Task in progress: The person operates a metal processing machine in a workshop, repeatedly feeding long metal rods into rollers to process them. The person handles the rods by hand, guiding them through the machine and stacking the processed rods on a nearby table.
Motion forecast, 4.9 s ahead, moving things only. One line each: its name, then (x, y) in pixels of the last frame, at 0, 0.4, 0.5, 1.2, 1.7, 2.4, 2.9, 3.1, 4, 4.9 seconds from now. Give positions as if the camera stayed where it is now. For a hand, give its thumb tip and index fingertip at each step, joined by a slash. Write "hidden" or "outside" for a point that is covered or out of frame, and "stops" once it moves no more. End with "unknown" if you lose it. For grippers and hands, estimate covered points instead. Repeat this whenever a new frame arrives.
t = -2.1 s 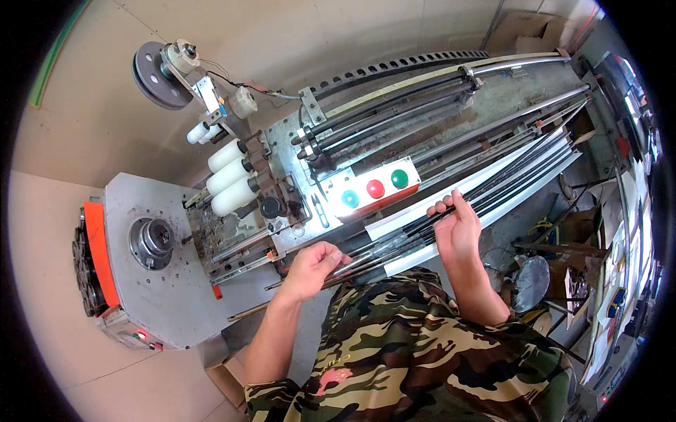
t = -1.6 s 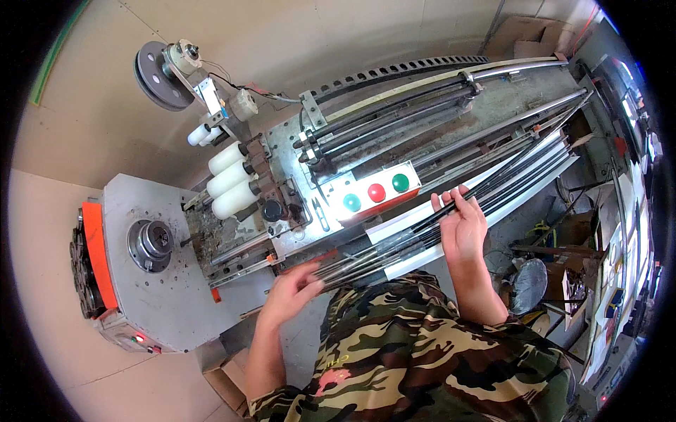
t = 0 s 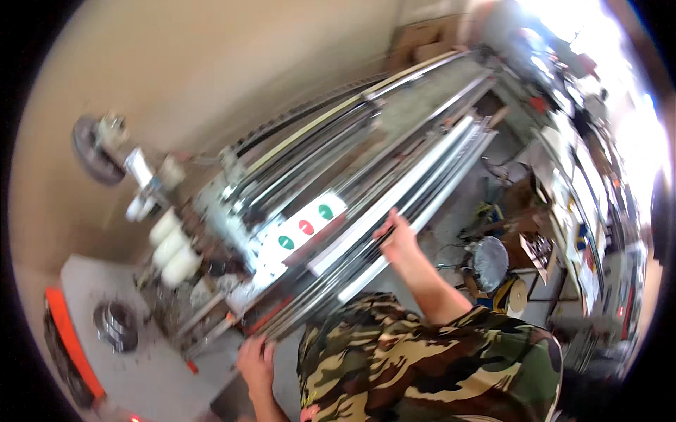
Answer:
long dark metal rod: hidden hidden hidden hidden hidden (359, 235) (295, 270) (288, 275) (242, 202) (242, 195)
left hand: (272, 345)/(264, 340) (279, 347)/(272, 340) (279, 345)/(273, 338) (284, 332)/(278, 327) (284, 320)/(271, 320) (250, 337)/(239, 336) (174, 257)/(166, 240) (179, 247)/(179, 241) (167, 249)/(165, 248) (185, 258)/(180, 256)
right hand: (392, 209)/(390, 215) (387, 219)/(389, 229) (387, 217)/(388, 228) (377, 246)/(393, 221) (382, 255)/(388, 232) (366, 235)/(358, 228) (282, 290)/(288, 271) (275, 295)/(283, 275) (224, 224)/(236, 213) (222, 217)/(234, 208)

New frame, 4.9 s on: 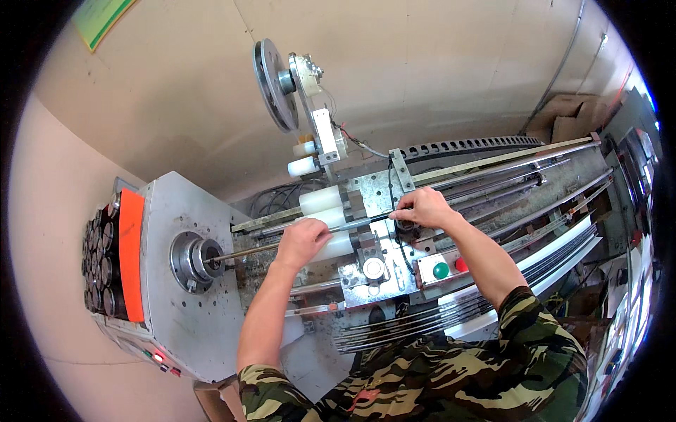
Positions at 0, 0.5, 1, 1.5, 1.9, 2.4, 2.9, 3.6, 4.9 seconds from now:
long dark metal rod: (420, 207) (423, 204) (410, 207) (424, 202) (412, 200) (394, 211) (399, 227) (398, 216) (402, 185)
left hand: (328, 236)/(323, 231) (322, 232)/(326, 225) (327, 234)/(326, 219) (339, 252)/(333, 220) (329, 244)/(330, 226) (320, 242)/(321, 228) (330, 247)/(331, 230) (323, 246)/(328, 226) (335, 250)/(329, 231)
right hand: (392, 217)/(401, 213) (393, 216)/(400, 208) (370, 220)/(375, 215) (378, 222)/(384, 214) (359, 263)/(359, 245) (350, 289)/(352, 274) (352, 282)/(347, 277) (348, 279)/(350, 277) (455, 206)/(467, 172)

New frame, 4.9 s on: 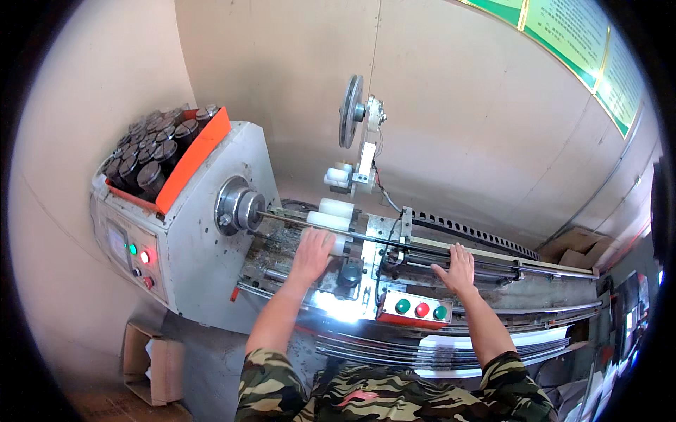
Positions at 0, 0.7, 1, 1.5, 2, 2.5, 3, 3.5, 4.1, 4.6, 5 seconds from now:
small dark blade: hidden hidden hidden hidden hidden (360, 347) (341, 342) (327, 337) (322, 326) (283, 311) (265, 309)
left hand: (328, 255)/(330, 238) (281, 403)/(280, 402) (290, 355)/(288, 355) (295, 370)/(293, 371) (254, 329)/(252, 325) (291, 326)/(288, 310) (264, 315)/(263, 307) (239, 330)/(244, 328) (213, 319)/(219, 314) (247, 289)/(245, 287) (238, 292)/(237, 287)
right hand: (434, 266)/(454, 245) (435, 266)/(452, 248) (424, 266)/(439, 247) (364, 311)/(368, 306) (374, 317)/(380, 307) (356, 353)/(363, 350) (337, 341)/(344, 342) (321, 331)/(326, 336) (317, 320)/(323, 323) (279, 308)/(284, 311) (262, 310)/(266, 309)

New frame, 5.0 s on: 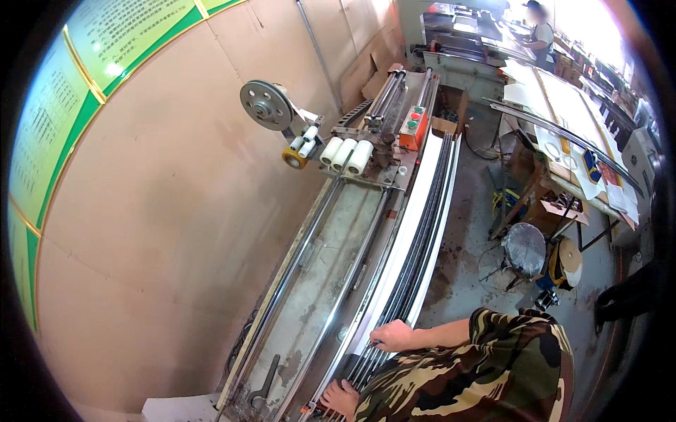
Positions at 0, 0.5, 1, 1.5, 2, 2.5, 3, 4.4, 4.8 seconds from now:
small dark blade: (375, 342) (375, 353) (377, 355) (383, 335) (394, 311) (403, 283) (414, 256) (443, 179) (440, 157)
left hand: (343, 381)/(334, 383) (340, 385)/(335, 389) (343, 387)/(339, 389) (350, 371)/(344, 374) (357, 352)/(353, 358) (366, 327)/(368, 339) (385, 291)/(381, 301) (420, 208)/(417, 222) (426, 192)/(426, 204)
right hand: (377, 346)/(376, 340) (377, 356)/(374, 351) (380, 358)/(376, 352) (386, 338)/(382, 332) (395, 312)/(397, 306) (406, 285)/(403, 280) (417, 257)/(413, 254) (441, 182)/(442, 179) (437, 161)/(437, 161)

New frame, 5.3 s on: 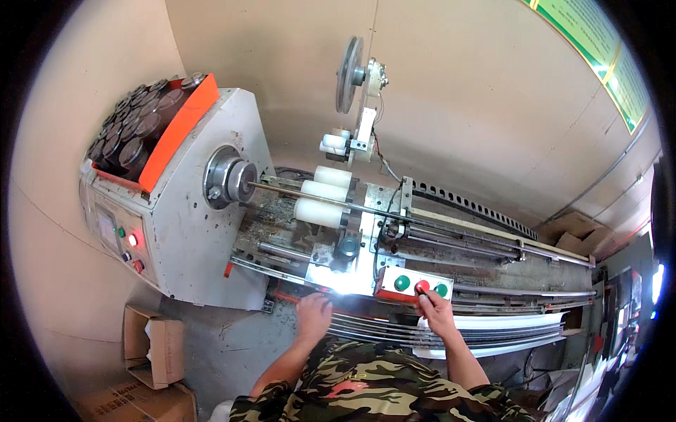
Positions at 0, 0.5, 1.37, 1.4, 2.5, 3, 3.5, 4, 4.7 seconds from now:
long dark metal rod: (391, 215) (391, 215) (391, 215) (391, 215) (403, 261) (401, 272) (403, 265) (397, 269) (400, 273)
small roll of clear tape: (342, 275) (342, 275) hidden hidden hidden hidden hidden (348, 277) (350, 297)
left hand: (330, 306)/(325, 300) (281, 283)/(271, 277) (336, 211)/(315, 165) (336, 214)/(314, 167) (344, 246)/(325, 242) (343, 256)/(324, 254) (342, 254)/(334, 254) (339, 262)/(340, 244) (336, 274)/(343, 260)
right hand: (421, 297)/(417, 299) (342, 265)/(344, 261) (334, 270)/(335, 267) (335, 270)/(336, 266) (343, 226)/(357, 233) (365, 288)/(364, 287) (356, 286)/(353, 282) (344, 277)/(354, 279) (351, 281)/(346, 280)

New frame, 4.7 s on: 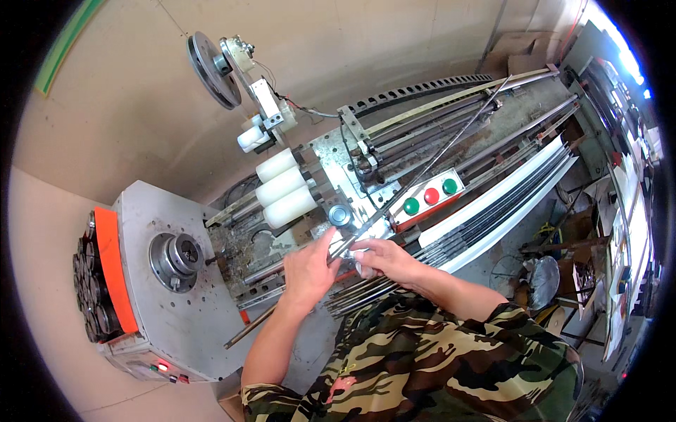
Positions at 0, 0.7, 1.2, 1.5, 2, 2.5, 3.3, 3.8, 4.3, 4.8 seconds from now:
long dark metal rod: (391, 204) (396, 207) (397, 206) (392, 199) (387, 202) (418, 221) (455, 245) (460, 229) hidden hidden
left hand: (337, 259)/(333, 241) (345, 279)/(335, 280) (331, 276)/(324, 271) (327, 268)/(314, 267) (321, 270)/(313, 265) (345, 289)/(336, 282) (392, 265)/(393, 272) (341, 314)/(331, 309) (358, 280)/(346, 276) (379, 289)/(369, 281)
right hand: (356, 255)/(351, 255) (358, 239)/(353, 262) (350, 258)/(350, 267) (347, 291)/(344, 291) (344, 269)/(341, 254) (418, 201)/(413, 210) (470, 224)/(466, 231) (470, 209)/(467, 221) (463, 204)/(478, 204) (496, 250)/(500, 244)

